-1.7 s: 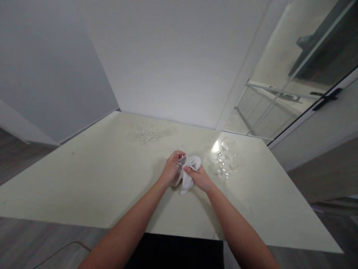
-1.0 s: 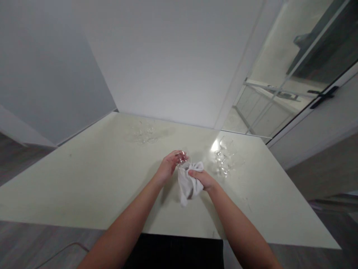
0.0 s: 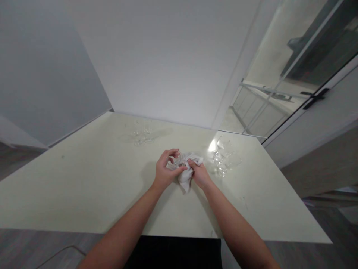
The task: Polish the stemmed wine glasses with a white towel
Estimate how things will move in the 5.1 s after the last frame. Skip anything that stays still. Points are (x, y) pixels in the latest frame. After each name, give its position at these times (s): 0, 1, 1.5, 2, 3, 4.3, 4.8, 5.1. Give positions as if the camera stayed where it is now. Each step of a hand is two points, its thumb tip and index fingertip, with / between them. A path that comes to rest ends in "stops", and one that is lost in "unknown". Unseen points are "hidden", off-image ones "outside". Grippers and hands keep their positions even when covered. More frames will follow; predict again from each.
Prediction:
white towel: (188, 170) (187, 176) (177, 196) (180, 202) (180, 201) (188, 161) (190, 165) (188, 166)
clear stemmed wine glass: (177, 163) (180, 162) (176, 150) (202, 147) (207, 152) (204, 150) stops
left hand: (186, 166)/(178, 150) (188, 168)/(181, 152) (184, 148)/(177, 141) (207, 151)/(200, 140) (204, 158)/(205, 154) (187, 158)/(188, 155) (194, 174)/(198, 168) (139, 134)/(121, 130)
right hand: (188, 160)/(186, 158) (183, 166)/(182, 162) (176, 184)/(172, 182) (175, 194)/(170, 193) (175, 191)/(168, 190) (190, 162)/(185, 156) (194, 160)/(184, 162) (196, 158)/(186, 154)

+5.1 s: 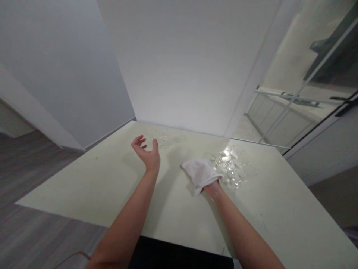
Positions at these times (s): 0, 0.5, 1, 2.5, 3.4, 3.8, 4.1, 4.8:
clear stemmed wine glass: (149, 143) (141, 137) (197, 166) (197, 174) (195, 179) stops
left hand: (157, 141)/(142, 137) (153, 136)/(136, 133) (201, 171)/(198, 163) (202, 179)/(204, 178) (203, 178)/(202, 184) (202, 179)/(203, 184) (203, 173)/(202, 179) (199, 167)/(197, 185)
right hand: (208, 166)/(199, 162) (208, 167)/(200, 164) (199, 172)/(194, 162) (205, 167)/(204, 164) (206, 166)/(206, 164) (206, 166)/(205, 164) (206, 165)/(206, 163) (207, 166)/(203, 166)

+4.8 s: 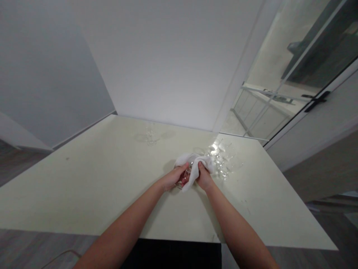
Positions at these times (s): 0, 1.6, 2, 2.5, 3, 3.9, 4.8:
white towel: (194, 167) hidden (196, 175) (195, 177) stops
left hand: (188, 163)/(187, 180) (192, 177)/(181, 182) (190, 170)/(187, 164) (188, 169)/(186, 168) (191, 172)/(187, 169) (196, 177)/(189, 168) (193, 175)/(187, 168)

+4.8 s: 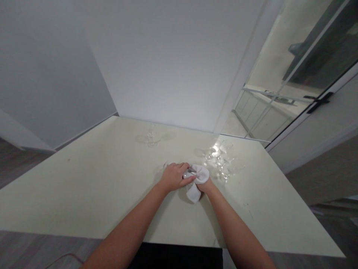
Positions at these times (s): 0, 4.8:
clear stemmed wine glass: (183, 173) (204, 168)
left hand: (194, 177)/(188, 170) (206, 183)/(210, 169)

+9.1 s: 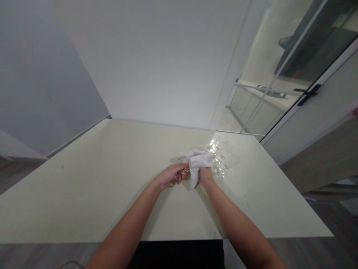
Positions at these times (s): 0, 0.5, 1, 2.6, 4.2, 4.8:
clear stemmed wine glass: (181, 173) (181, 168) (183, 168) (188, 165) (189, 171) (191, 169)
left hand: (189, 165)/(186, 172) (187, 163)/(185, 166) (190, 166)/(186, 170) (192, 171)/(189, 169) (193, 169)/(190, 177) (193, 172)/(189, 179)

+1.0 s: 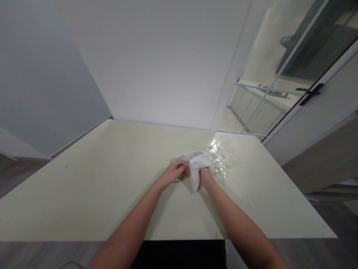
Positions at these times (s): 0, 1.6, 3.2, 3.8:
clear stemmed wine glass: (184, 168) (189, 166) (191, 171) (192, 169)
left hand: (191, 166)/(187, 170) (193, 171)/(190, 169) (194, 169)/(191, 177) (195, 173)/(190, 179)

